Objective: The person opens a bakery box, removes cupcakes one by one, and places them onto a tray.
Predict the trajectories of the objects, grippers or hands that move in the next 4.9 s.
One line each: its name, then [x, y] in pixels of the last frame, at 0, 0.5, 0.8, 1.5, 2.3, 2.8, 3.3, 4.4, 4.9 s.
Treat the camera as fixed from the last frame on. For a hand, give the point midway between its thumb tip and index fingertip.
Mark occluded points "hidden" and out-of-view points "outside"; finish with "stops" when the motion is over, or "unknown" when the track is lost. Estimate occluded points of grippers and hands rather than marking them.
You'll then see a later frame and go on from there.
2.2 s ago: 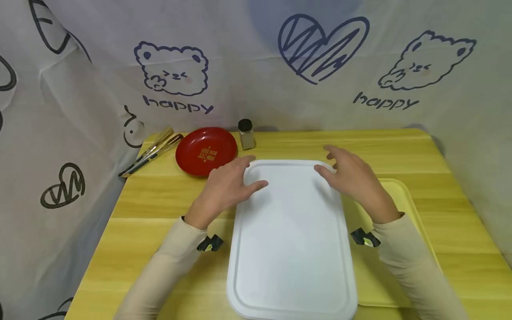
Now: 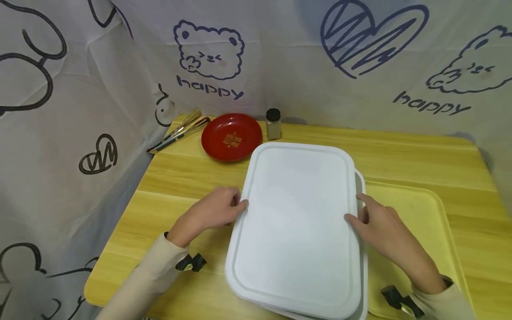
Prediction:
white plastic box lid: [298, 222] [262, 206] [233, 205] [195, 212] [184, 224] [180, 228] stops
left hand: [242, 204] [211, 199] [186, 198] [157, 202] [148, 211] [147, 214] [146, 215] [220, 191] [259, 195]
right hand: [342, 203] [303, 191] [275, 192] [236, 204] [224, 221] [218, 232] [216, 229] [251, 186] [268, 230]

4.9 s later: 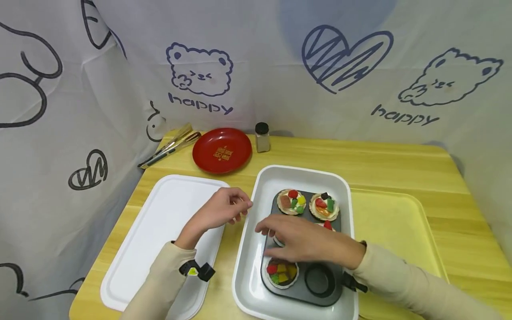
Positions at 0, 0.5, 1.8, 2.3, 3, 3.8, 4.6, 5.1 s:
chocolate cupcake with fruit topping: [282, 272] [282, 272] [281, 274] [280, 274] [278, 269] [280, 255] [299, 231] [319, 212]
right hand: [259, 237] [263, 266] [275, 271] [274, 270] [273, 268] [271, 254] [290, 229] [307, 212]

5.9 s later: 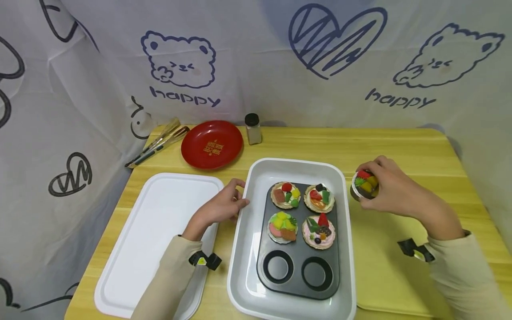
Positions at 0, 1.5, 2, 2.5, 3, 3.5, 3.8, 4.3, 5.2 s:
chocolate cupcake with fruit topping: [366, 184] [410, 181] [407, 184] stops
right hand: [352, 186] [395, 182] [391, 184] [392, 184] [391, 184] [389, 179] [389, 173] [378, 174] [336, 190]

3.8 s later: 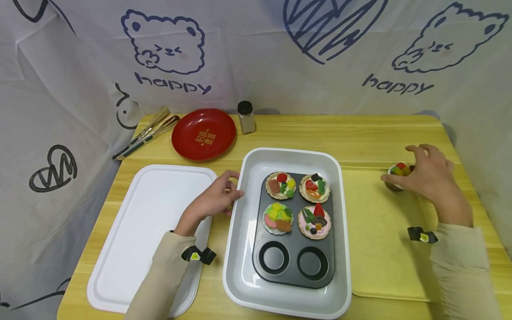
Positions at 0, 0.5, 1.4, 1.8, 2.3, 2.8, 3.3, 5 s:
right hand: [385, 162] [375, 164] [333, 182] [309, 193] [304, 205] [302, 211] [303, 216] [308, 215]

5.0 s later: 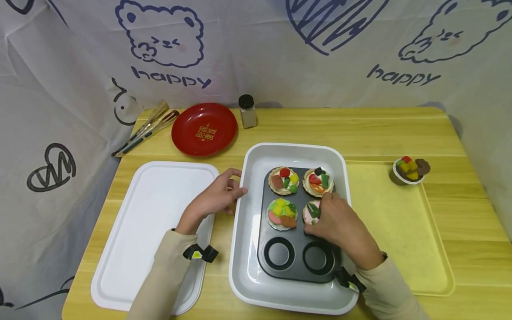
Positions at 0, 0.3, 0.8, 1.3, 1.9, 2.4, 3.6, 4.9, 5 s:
pink frosted cupcake with strawberry: [318, 214] [317, 213] [320, 208] [327, 200] [347, 187] [364, 171] stops
right hand: [311, 211] [311, 210] [313, 207] [322, 198] [338, 191] [352, 177] [350, 173] stops

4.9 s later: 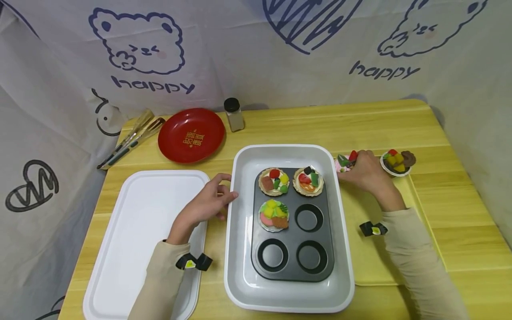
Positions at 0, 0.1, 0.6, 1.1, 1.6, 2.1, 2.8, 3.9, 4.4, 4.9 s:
right hand: [336, 171] [336, 170] [338, 165] [343, 159] [336, 159] [308, 170] [274, 191] [263, 209] [265, 212] [267, 209]

